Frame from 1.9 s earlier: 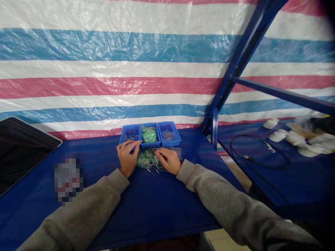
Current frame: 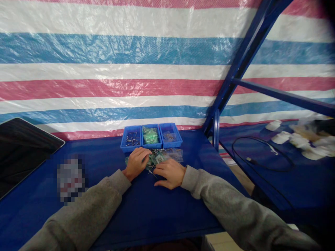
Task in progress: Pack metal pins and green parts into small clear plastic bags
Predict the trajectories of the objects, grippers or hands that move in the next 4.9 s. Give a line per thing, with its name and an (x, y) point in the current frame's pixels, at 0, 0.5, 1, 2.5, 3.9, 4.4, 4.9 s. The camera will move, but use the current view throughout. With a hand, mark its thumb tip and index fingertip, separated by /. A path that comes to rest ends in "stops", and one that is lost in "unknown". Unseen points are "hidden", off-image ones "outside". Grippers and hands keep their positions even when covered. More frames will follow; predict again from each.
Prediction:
right hand: (155, 187)/(157, 176) (153, 186)/(155, 177) (154, 177)/(156, 175) (159, 163)/(159, 163) (157, 162)/(155, 161) (157, 162)/(156, 162) (156, 162)/(157, 163)

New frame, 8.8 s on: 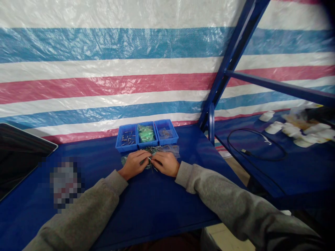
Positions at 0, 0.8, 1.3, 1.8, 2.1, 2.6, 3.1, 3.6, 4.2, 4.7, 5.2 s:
metal pin: (150, 158) (151, 156) (151, 155) (151, 154) (152, 154) (151, 153) (151, 154) (148, 150) (149, 154) (149, 151) (150, 154)
left hand: (149, 159)/(153, 157) (149, 159)/(151, 157) (147, 156)/(148, 155) (149, 157)/(150, 154) (148, 157)/(150, 155) (147, 155)/(149, 153) (148, 156)/(148, 155) (145, 154)/(146, 155) (146, 156)/(147, 157) (145, 155)/(149, 151) (148, 157)/(149, 154)
right hand: (153, 162)/(153, 163) (154, 157)/(155, 160) (155, 156)/(154, 156) (155, 155)/(154, 158) (155, 155)/(154, 158) (155, 155)/(154, 157) (156, 155)/(155, 159) (157, 153)/(155, 154) (156, 155)/(154, 156) (155, 155)/(154, 157) (155, 156)/(153, 159)

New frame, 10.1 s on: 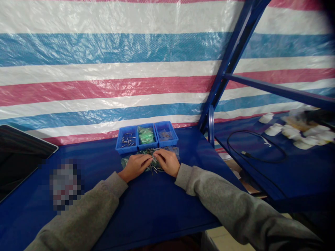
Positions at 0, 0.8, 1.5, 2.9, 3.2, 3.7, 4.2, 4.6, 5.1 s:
metal pin: (153, 156) (152, 155) (151, 156) (140, 143) hidden hidden hidden hidden hidden
left hand: (152, 161)/(152, 160) (148, 158)/(150, 156) (147, 158)/(149, 157) (142, 150)/(144, 144) (143, 151)/(144, 144) (145, 153)/(148, 150) (147, 155)/(151, 154) stops
right hand: (156, 156)/(153, 156) (157, 155)/(154, 155) (155, 157)/(155, 161) (155, 156)/(155, 153) (155, 157)/(156, 156) (151, 162)/(153, 151) (155, 156)/(154, 151) stops

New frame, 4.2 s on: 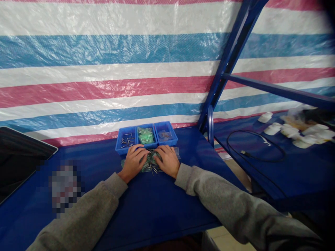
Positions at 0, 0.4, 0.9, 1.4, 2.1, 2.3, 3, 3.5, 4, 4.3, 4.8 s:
right hand: (155, 157)/(154, 152) (157, 155)/(155, 152) (157, 156)/(154, 153) (156, 156)/(154, 153) (155, 156)/(153, 153) (157, 155)/(154, 153) (160, 152)/(154, 150) (161, 152)/(154, 150) (155, 157)/(155, 156) (154, 159)/(154, 160) (153, 161)/(153, 162)

